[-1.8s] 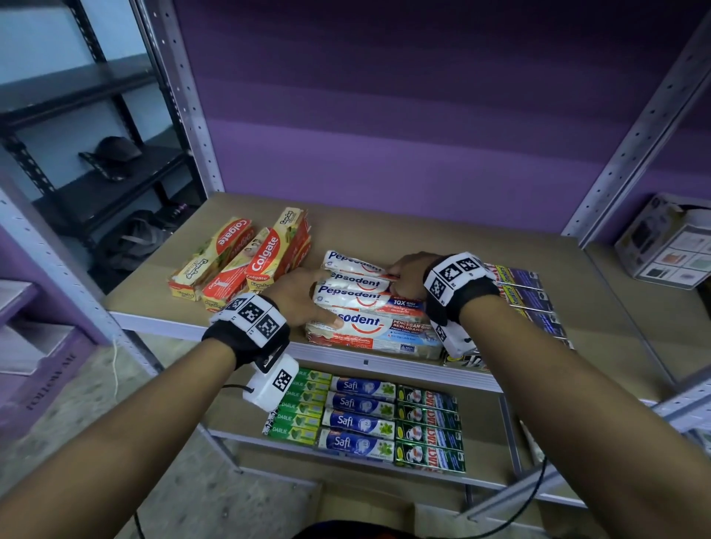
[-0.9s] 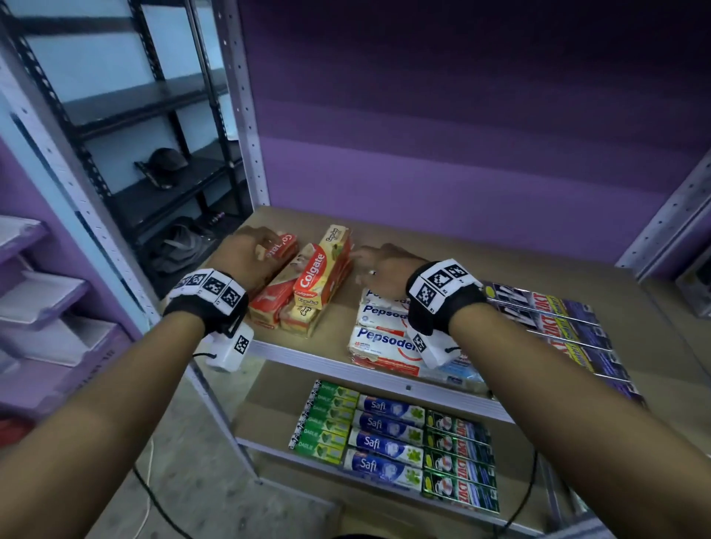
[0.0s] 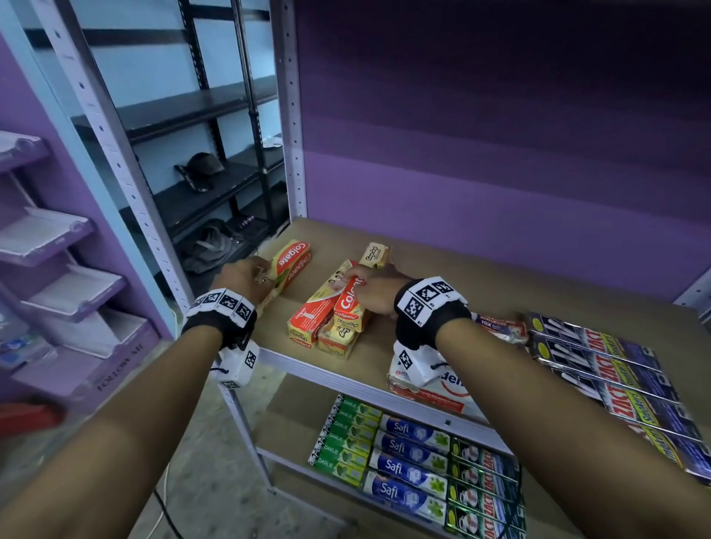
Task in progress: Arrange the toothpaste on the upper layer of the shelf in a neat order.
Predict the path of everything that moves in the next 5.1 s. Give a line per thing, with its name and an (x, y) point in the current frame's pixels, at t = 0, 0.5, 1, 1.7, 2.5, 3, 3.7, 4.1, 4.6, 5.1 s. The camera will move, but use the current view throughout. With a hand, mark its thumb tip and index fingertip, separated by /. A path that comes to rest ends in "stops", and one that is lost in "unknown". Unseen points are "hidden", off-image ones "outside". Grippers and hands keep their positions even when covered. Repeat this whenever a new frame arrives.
red and yellow Colgate toothpaste box: (280, 271) (272, 277) (242, 295) (276, 273) stops
red and yellow Colgate toothpaste box: (360, 284) (340, 282) (279, 266) (263, 261) (272, 259) stops
red and yellow Colgate toothpaste box: (321, 302) (321, 302) (321, 302) (321, 302) (330, 300) (316, 290) (323, 287) (346, 295) (347, 288) (363, 300)
red and yellow Colgate toothpaste box: (343, 328) (343, 328) (343, 328) (343, 328) (354, 313) (354, 313) (379, 274) (415, 262) (431, 263) (428, 253)
left hand: (274, 280)/(270, 265) (252, 288)/(249, 280) (236, 281)/(247, 284) (254, 271)/(249, 262) (326, 314)/(328, 293) (290, 295)/(310, 283) (314, 292)/(320, 274) (315, 288)/(336, 276) (342, 298)/(338, 282) (335, 310)/(362, 286)
right hand: (355, 286)/(346, 274) (323, 272)/(328, 263) (262, 259)/(267, 250) (303, 268)/(282, 267) (376, 300)/(357, 291) (351, 303)/(342, 293) (369, 274)/(367, 264) (410, 263)/(407, 250) (425, 265)/(422, 251) (425, 257)/(420, 233)

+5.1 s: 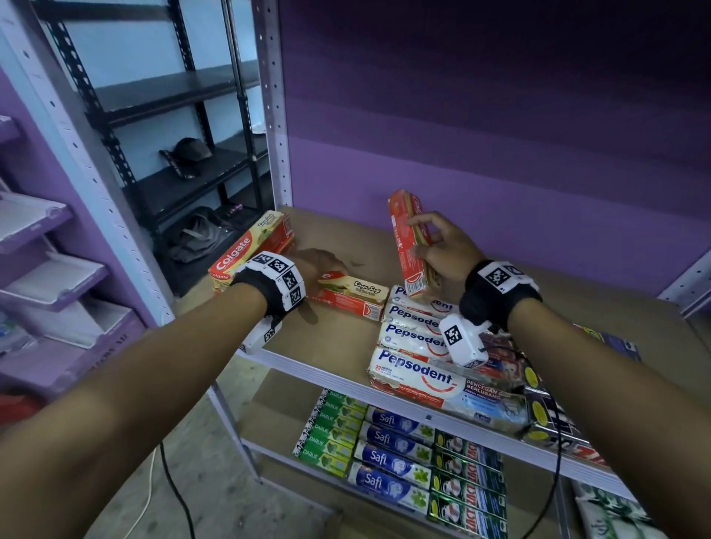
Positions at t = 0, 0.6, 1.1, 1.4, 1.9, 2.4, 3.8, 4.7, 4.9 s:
red and yellow Colgate toothpaste box: (267, 250) (267, 250) (267, 250) (267, 250) (267, 250) (267, 250) (249, 272) (244, 308) (245, 307)
red and yellow Colgate toothpaste box: (250, 249) (253, 241) (244, 245) (245, 245) (252, 254) (271, 273) (308, 309) (315, 310) (315, 310)
red and yellow Colgate toothpaste box: (342, 293) (321, 286) stops
red and yellow Colgate toothpaste box: (412, 244) (352, 250) (339, 261) (340, 262) (331, 264) stops
left hand: (318, 302)/(346, 278) (259, 263)/(263, 250) (247, 271)/(236, 237) (248, 270)/(231, 242) (240, 270)/(236, 246) (247, 283)/(259, 253) (249, 290)/(245, 266) (247, 287)/(226, 269) (245, 290)/(228, 271)
right hand: (410, 249)/(405, 224) (366, 252)/(335, 246) (350, 271)/(334, 259) (342, 274)/(335, 266) (321, 266)/(309, 242) (317, 278)/(309, 250) (336, 322)/(335, 285) stops

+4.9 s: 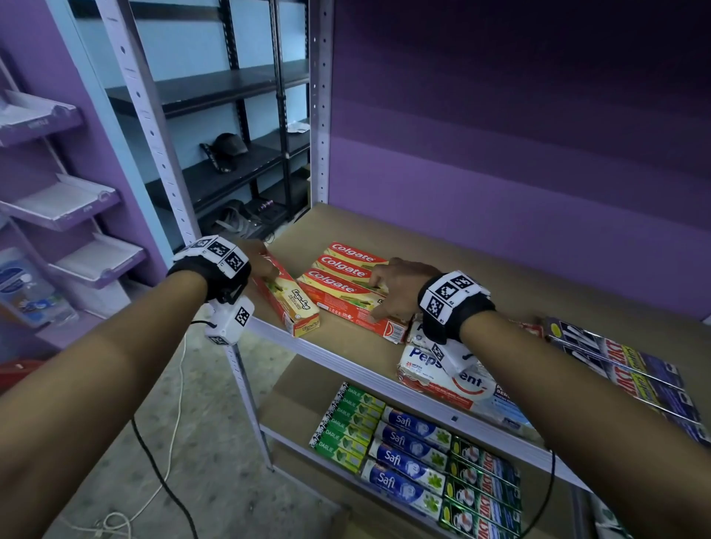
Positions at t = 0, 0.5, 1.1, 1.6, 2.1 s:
red and yellow Colgate toothpaste box: (284, 295) (323, 319) (350, 333) (354, 337) (360, 332)
left hand: (282, 279)/(266, 260) (321, 310)/(279, 280) (341, 328)/(301, 295) (341, 325)/(326, 293) (457, 357)/(449, 354)
right hand: (367, 317)/(370, 284) (371, 292)/(374, 262) (373, 297)/(372, 266) (385, 292)/(375, 284) (471, 384)/(463, 385)

